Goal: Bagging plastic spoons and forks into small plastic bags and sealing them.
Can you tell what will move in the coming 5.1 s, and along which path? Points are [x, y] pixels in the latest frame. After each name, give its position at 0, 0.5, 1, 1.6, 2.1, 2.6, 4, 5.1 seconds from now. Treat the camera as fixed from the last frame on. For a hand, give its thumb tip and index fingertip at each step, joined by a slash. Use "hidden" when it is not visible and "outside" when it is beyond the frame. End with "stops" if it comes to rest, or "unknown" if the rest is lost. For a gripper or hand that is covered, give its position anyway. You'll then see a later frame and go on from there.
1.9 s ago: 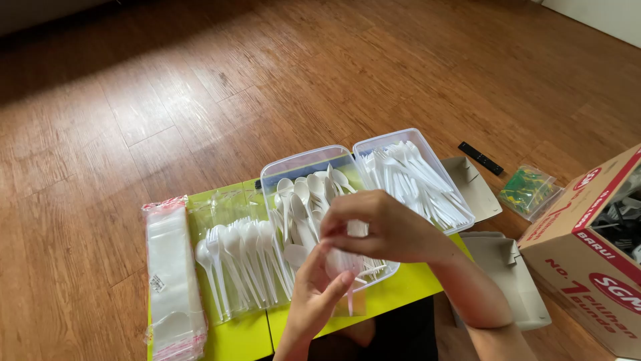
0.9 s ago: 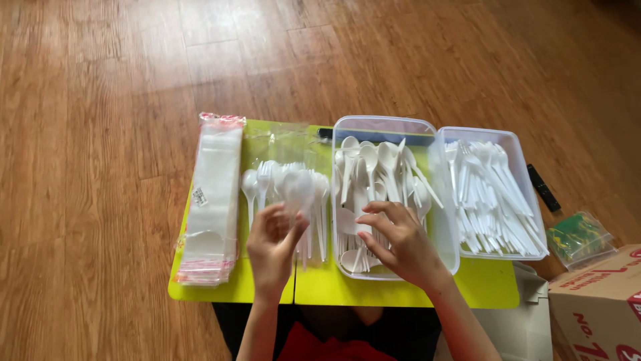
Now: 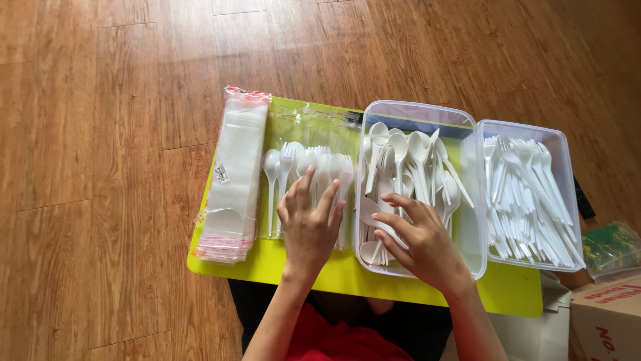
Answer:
small clear plastic bag: hidden hidden hidden [227, 224] [227, 230] [210, 249] [443, 235] [432, 252]
left hand: [340, 202]/[337, 184] [220, 246]/[224, 219] [226, 236]/[226, 229] [200, 244]/[203, 222] [225, 250]/[224, 232] [243, 242]/[242, 239] [439, 221]/[431, 224] [432, 235]/[425, 233]
right hand: [381, 231]/[374, 219] [254, 259]/[250, 247] [232, 235]/[228, 222] [232, 227]/[229, 226] [231, 224]/[225, 221] [227, 270]/[221, 267] [524, 188]/[523, 179] [563, 135]/[564, 130]

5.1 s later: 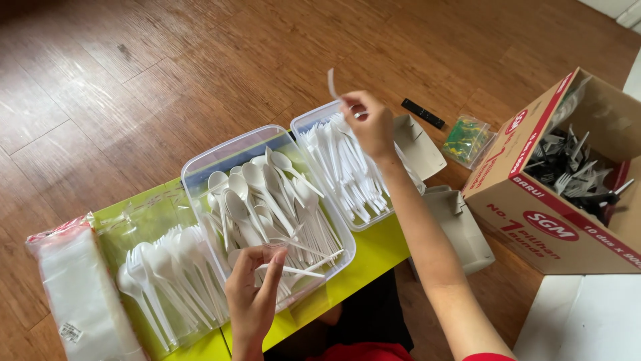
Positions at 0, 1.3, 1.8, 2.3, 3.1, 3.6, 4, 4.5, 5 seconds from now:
small clear plastic bag: [292, 269] [290, 278] [288, 279] [283, 236] [263, 241] [262, 235] [254, 231] [259, 230] [261, 231]
white plastic fork: [337, 92] [266, 170] [256, 181] [303, 122] [301, 134] [308, 133] [315, 127] [311, 129] [356, 138]
left hand: [283, 256]/[280, 256] [276, 254]/[273, 247] [275, 253]/[273, 253] [284, 215]/[274, 212] [272, 218]/[257, 210] [257, 216]/[250, 210] [254, 211]/[239, 213] [267, 214]/[247, 211] [266, 217]/[244, 214]
right hand: [342, 104]/[341, 99] [264, 194]/[252, 167] [255, 200]/[231, 162] [296, 133]/[300, 81] [299, 141]/[292, 106] [305, 140]/[305, 107] [314, 128]/[319, 94] [307, 135]/[306, 102] [340, 146]/[359, 114]

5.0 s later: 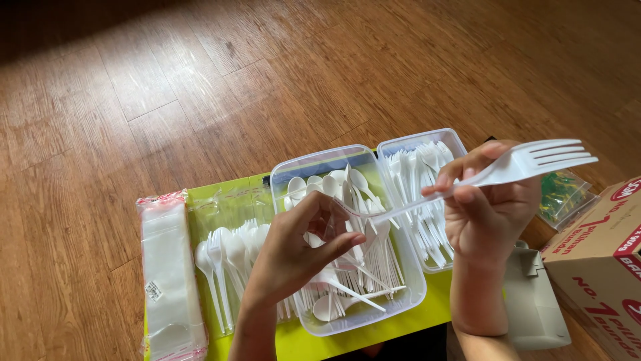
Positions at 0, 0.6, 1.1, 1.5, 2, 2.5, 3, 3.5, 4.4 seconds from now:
small clear plastic bag: [353, 251] [366, 258] [395, 259] [392, 283] [397, 285] [386, 272] [374, 257] [375, 258] [355, 243]
white plastic fork: [476, 180] [408, 186] [404, 201] [408, 218] [424, 219] [416, 215] [380, 224] [374, 232] [357, 244]
left hand: [361, 239]/[338, 229] [381, 246]/[373, 230] [404, 257]/[386, 205] [406, 258]/[392, 247] [406, 263]/[395, 253] [396, 246]/[384, 241] [370, 226]/[355, 220] [369, 222]/[362, 212] [352, 220]/[343, 216]
right hand: [455, 185]/[484, 156] [391, 203]/[452, 154] [400, 212]/[442, 186] [423, 214]/[442, 162] [431, 226]/[423, 149] [410, 195]/[432, 150] [398, 186]/[380, 164] [389, 191]/[379, 180] [354, 226]/[354, 225]

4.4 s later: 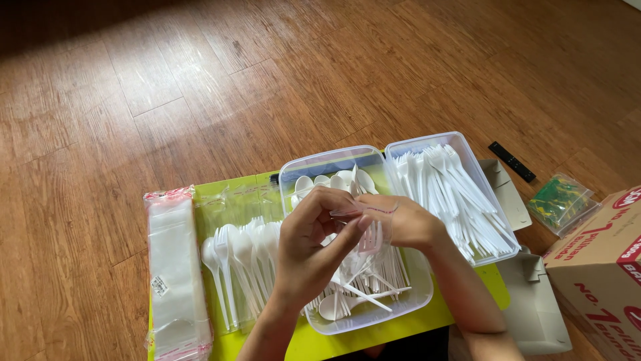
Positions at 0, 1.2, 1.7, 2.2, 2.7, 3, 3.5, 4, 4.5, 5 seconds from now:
small clear plastic bag: [367, 243] [380, 251] [392, 256] [405, 261] [404, 264] [409, 267] [393, 269] [403, 229] [397, 229] [404, 208]
white plastic fork: [369, 244] [382, 258] [392, 262] [400, 269] [398, 274] [402, 278] [385, 282] hidden hidden hidden
white plastic spoon: hidden [418, 150] [447, 157] [472, 169] [457, 187] [439, 206] [393, 237] [400, 220] [393, 234] [400, 228]
left hand: [364, 220]/[355, 216] [384, 231]/[381, 225] [395, 239]/[385, 236] [406, 252]/[390, 238] [407, 253]/[387, 245] [416, 255]/[398, 248] [402, 249]/[370, 245] [392, 240]/[385, 221] [392, 237]/[385, 220] [401, 245]/[390, 246]
right hand: [360, 227]/[360, 226] [392, 190]/[393, 149] [415, 203]/[427, 171] [428, 213]/[444, 180] [493, 166]/[475, 131] [453, 204]/[473, 144] [389, 262]/[399, 199] [417, 232]/[435, 185] [416, 231]/[403, 210] [436, 197]/[439, 165]

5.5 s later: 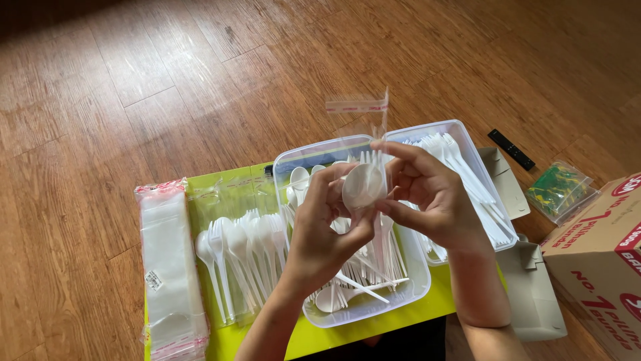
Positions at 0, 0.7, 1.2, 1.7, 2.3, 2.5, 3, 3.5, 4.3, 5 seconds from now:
small clear plastic bag: [366, 186] [384, 191] [387, 198] [375, 206] [361, 211] [370, 216] [301, 236] [219, 318] [212, 244] [208, 246]
white plastic fork: [376, 186] [395, 200] [399, 200] [390, 206] [355, 224] [344, 229] [317, 243] [231, 325] [210, 257] [209, 259]
white plastic spoon: [361, 196] [374, 198] [371, 207] [360, 211] [353, 217] [362, 227] [304, 254] [222, 331] [204, 258] [202, 263]
left hand: [374, 213]/[359, 173] [380, 215]/[368, 213] [389, 218]/[370, 212] [368, 216]/[352, 204] [363, 216]/[345, 214] [374, 232]/[357, 192] [273, 234]/[267, 220] [223, 324]/[183, 295] [202, 234]/[179, 217] [179, 303]/[138, 294]
right hand: [379, 206]/[377, 147] [400, 206]/[413, 169] [394, 213]/[395, 150] [410, 207]/[396, 171] [383, 204]/[380, 195] [396, 200]/[396, 196] [328, 265]/[328, 251] [263, 353]/[256, 316] [237, 307]/[227, 294] [241, 313]/[230, 307]

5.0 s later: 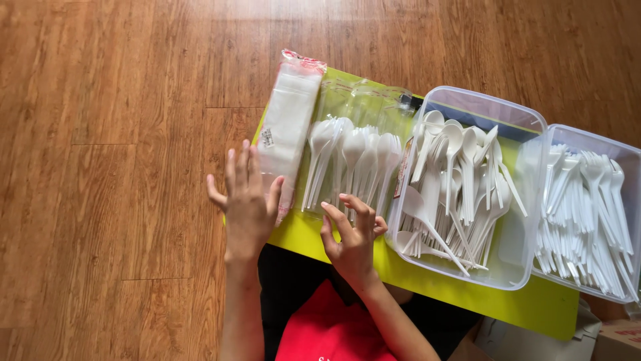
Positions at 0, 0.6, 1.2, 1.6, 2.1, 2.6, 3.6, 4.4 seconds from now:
small clear plastic bag: hidden hidden [263, 195] [262, 197] [257, 236] [395, 256] [570, 218] [569, 202]
white plastic fork: hidden hidden hidden hidden hidden hidden [589, 187] outside
left hand: [283, 177]/[255, 150] [268, 203]/[266, 191] [245, 206]/[247, 188] [262, 220]/[253, 215] [280, 223]/[251, 198] [402, 261]/[408, 198] [590, 202]/[577, 195] [594, 208]/[589, 177]
right hand: [326, 216]/[323, 206] [264, 210]/[270, 191] [263, 207]/[263, 199] [269, 202]/[266, 194] [287, 267]/[279, 256] [431, 242]/[414, 237] [585, 188]/[593, 187] outside

